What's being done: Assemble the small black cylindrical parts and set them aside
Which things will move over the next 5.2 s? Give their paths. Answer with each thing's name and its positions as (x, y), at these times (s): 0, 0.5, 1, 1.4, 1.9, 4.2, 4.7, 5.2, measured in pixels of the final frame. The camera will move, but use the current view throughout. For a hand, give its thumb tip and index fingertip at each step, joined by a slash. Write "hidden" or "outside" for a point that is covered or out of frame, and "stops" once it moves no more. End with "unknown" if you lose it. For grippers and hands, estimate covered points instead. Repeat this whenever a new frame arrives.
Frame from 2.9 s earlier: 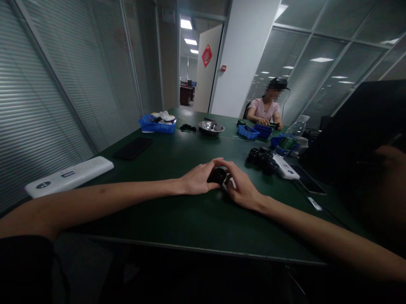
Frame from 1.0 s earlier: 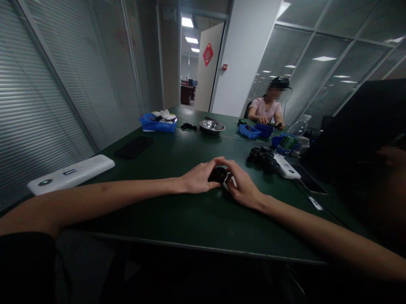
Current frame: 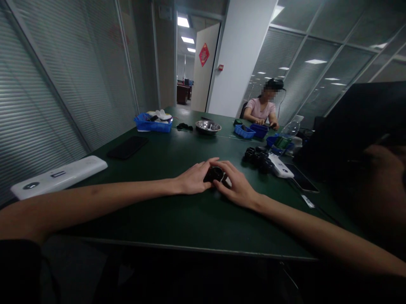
small black cylindrical part: (216, 174) (255, 165) (249, 161) (247, 157) (246, 155) hidden hidden hidden
left hand: (215, 185)/(220, 159) (213, 183)/(219, 159) (213, 183)/(220, 161) (213, 183)/(220, 162) (213, 183)/(221, 164) (344, 174)/(327, 171) (350, 174)/(339, 174) (374, 183)/(362, 174)
right hand: (218, 183)/(211, 165) (251, 168)/(249, 158) (251, 157)/(249, 147) (248, 152)/(247, 143) (246, 151)/(247, 142) unknown

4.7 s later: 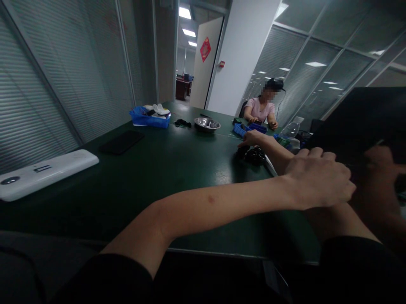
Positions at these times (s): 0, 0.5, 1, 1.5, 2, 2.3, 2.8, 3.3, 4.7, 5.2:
small black cylindrical part: hidden (241, 152) (239, 158) (211, 168) (223, 167) (215, 167) (202, 167) (204, 168) (211, 171) (208, 171)
left hand: (350, 178)/(337, 177) (374, 189)/(362, 178) (227, 185)/(223, 185) (208, 176)/(210, 163) (225, 177)/(222, 170) (215, 175)/(214, 168) (205, 178)/(211, 166) (206, 178)/(212, 156) unknown

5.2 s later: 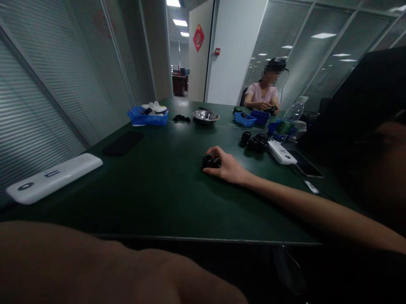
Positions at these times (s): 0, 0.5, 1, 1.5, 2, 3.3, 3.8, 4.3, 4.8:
right hand: (208, 170)/(209, 156) (208, 170)/(205, 153) (210, 164)/(210, 153) (211, 165)/(209, 149) stops

